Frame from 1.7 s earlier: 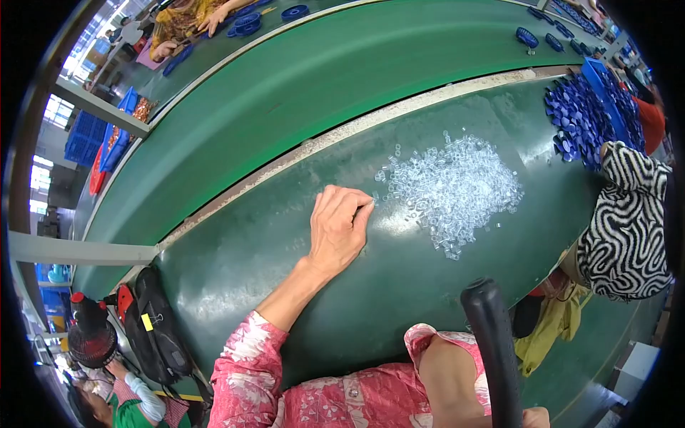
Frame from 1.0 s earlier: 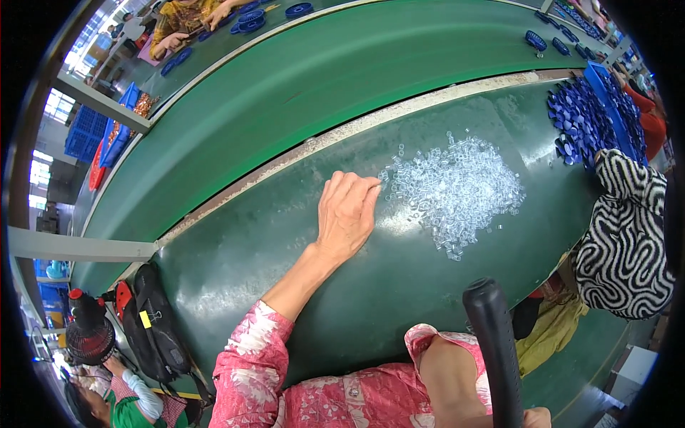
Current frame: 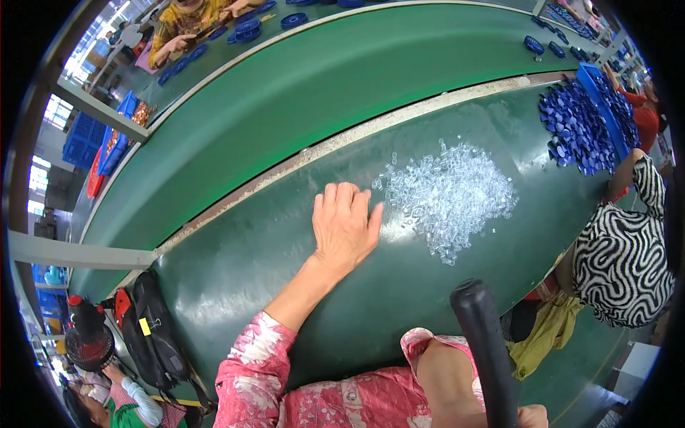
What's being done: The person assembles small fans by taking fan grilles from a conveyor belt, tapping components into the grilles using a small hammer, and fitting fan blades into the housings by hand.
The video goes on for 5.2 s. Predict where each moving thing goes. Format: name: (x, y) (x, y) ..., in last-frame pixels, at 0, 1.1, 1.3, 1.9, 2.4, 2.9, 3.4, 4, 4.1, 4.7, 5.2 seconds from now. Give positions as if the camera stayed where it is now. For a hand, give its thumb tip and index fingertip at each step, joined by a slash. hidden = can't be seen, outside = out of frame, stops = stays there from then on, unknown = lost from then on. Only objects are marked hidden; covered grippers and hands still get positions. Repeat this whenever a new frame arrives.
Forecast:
small hammer with black handle: (493, 374) (471, 369) (474, 370) (476, 368) (470, 370) (475, 373) (495, 382) (507, 383) (508, 383) (512, 383) (515, 382)
left hand: (370, 207)/(365, 196) (361, 200)/(359, 199) (359, 199)/(357, 193) (353, 206)/(352, 193) (360, 201)/(358, 199) (355, 203)/(360, 195) (360, 205)/(362, 201) (369, 205)/(372, 193) (366, 203)/(371, 188) (366, 196)/(362, 194) (363, 184)/(348, 197)

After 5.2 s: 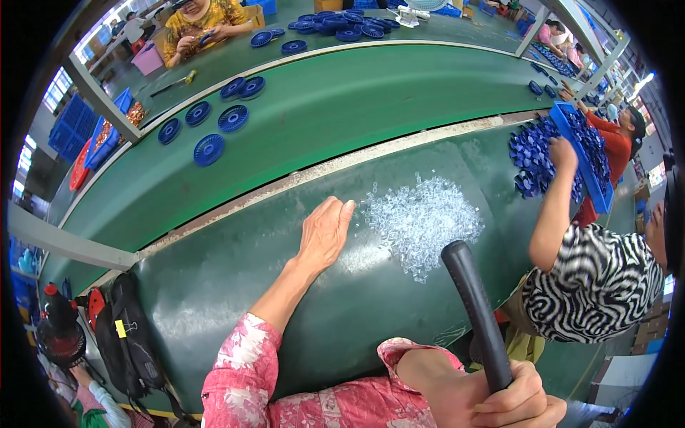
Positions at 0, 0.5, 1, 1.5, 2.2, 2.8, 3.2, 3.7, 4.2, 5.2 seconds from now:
small hammer with black handle: (496, 367) (499, 362) (496, 367) (496, 369) (484, 378) (479, 381) (507, 370) (509, 367) (490, 367) (527, 351)
left hand: (353, 207)/(337, 218) (364, 219)/(349, 223) (362, 225)/(349, 226) (361, 220)/(351, 221) (352, 221)/(347, 219) (348, 223)/(352, 218) (326, 229)/(337, 214) (327, 240)/(322, 230) (330, 235)/(330, 234) (335, 227)/(334, 221)
right hand: outside outside outside outside outside outside outside outside outside (582, 407)/(532, 417)

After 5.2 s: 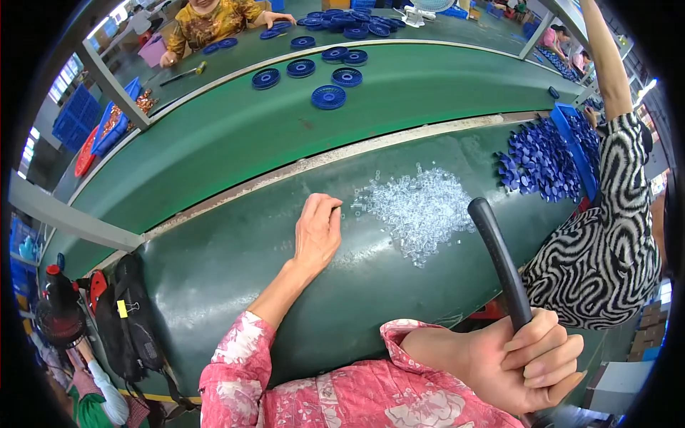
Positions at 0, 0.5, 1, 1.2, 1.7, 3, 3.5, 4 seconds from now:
small hammer with black handle: (521, 319) (522, 310) (518, 307) (516, 309) (518, 312) (510, 305) (510, 304) (504, 307)
left hand: (339, 211)/(338, 205) (357, 204)/(358, 201) (352, 208)/(352, 205) (350, 209)/(351, 207) (350, 213)/(353, 209) (345, 209)/(355, 190) (348, 210)/(355, 201) (354, 213)/(357, 206)
right hand: (580, 377)/(531, 387) (582, 365)/(533, 377) (581, 366)/(531, 377) (579, 369)/(529, 378) (578, 371)/(529, 379) (574, 362)/(523, 374) (574, 364)/(524, 373) (569, 368)/(519, 376)

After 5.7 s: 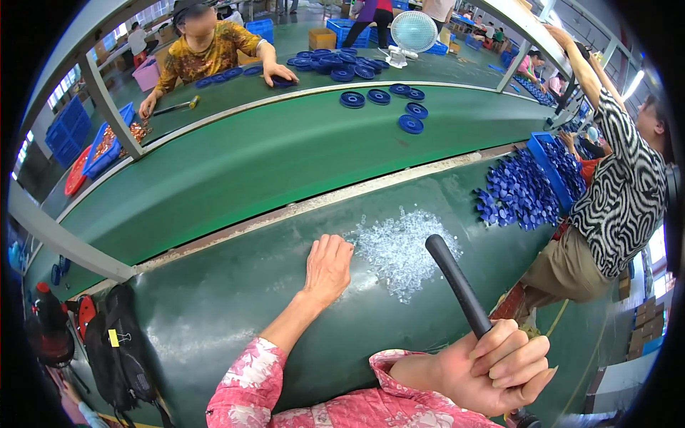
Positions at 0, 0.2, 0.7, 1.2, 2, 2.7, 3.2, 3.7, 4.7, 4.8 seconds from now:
small hammer with black handle: hidden (484, 330) (486, 331) (491, 331) (477, 342) (470, 345) (449, 351) (459, 343) (463, 292) (462, 292)
left hand: (349, 253)/(349, 250) (349, 253)/(349, 250) (347, 252)/(347, 249) (339, 243)/(340, 238) (340, 252)/(342, 246) (344, 254)/(343, 253) (339, 254)/(339, 252) (326, 251)/(329, 247) (375, 249)/(377, 262) (372, 248)/(374, 262)

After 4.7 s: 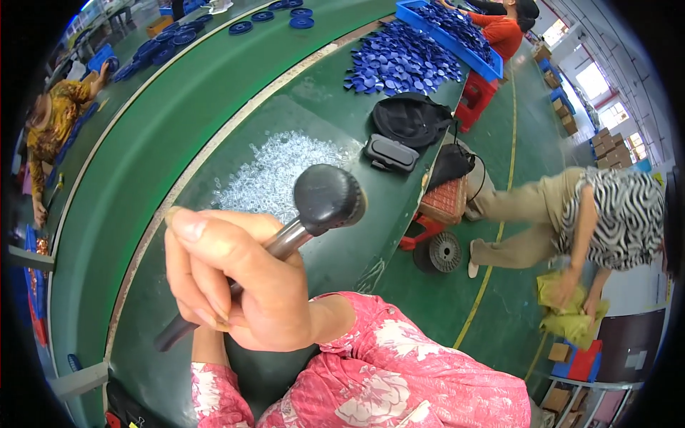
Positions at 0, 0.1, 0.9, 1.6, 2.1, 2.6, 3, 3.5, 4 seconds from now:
small hammer with black handle: (252, 273) (254, 271) (374, 224) (387, 249) (372, 277) (362, 281) (361, 283) (386, 269) (361, 271)
left hand: (214, 225)/(228, 234) (211, 225)/(226, 235) (231, 231)/(226, 225) (218, 239)/(216, 233) (216, 245)/(211, 242) (219, 239)/(217, 236) (221, 235)/(221, 231) (221, 238)/(219, 229) (215, 241)/(214, 237)
right hand: (198, 209)/(234, 306) (203, 204)/(236, 301) (490, 217)/(464, 261) (502, 258)/(460, 300) (517, 290)/(443, 338) (505, 297)/(428, 343) (508, 299)/(428, 347) (520, 285)/(452, 333) (502, 285)/(424, 338)

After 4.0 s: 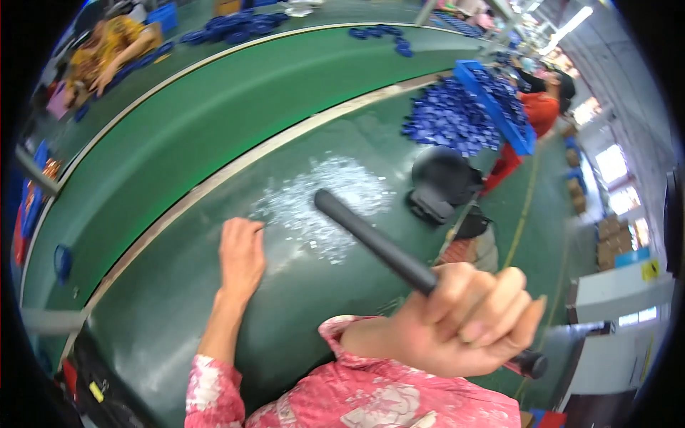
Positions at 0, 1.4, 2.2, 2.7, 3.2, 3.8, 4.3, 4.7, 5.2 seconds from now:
small hammer with black handle: (437, 287) (352, 300) (302, 293) (297, 299) (290, 299) (294, 287) (272, 262) (212, 286) (215, 286)
blue fan grille with wired circuit board: (62, 263) (62, 263) (62, 263) (62, 263) (62, 263) (68, 232) (84, 302) (154, 340) (149, 348)
left hand: (252, 236)/(253, 232) (260, 244)/(259, 235) (271, 239)/(268, 232) (227, 245)/(226, 239) (104, 251)/(95, 241) (125, 232)/(121, 224) (170, 304)/(165, 293) (242, 375)/(231, 358) (185, 344)/(190, 332)
right hand: (535, 307)/(481, 341) (448, 286)/(390, 334) (290, 258)/(303, 299) (275, 275)/(280, 302) (265, 281)/(272, 298) (272, 262)/(275, 286) (241, 252)/(243, 268) (193, 294)/(210, 290) (208, 298)/(203, 283)

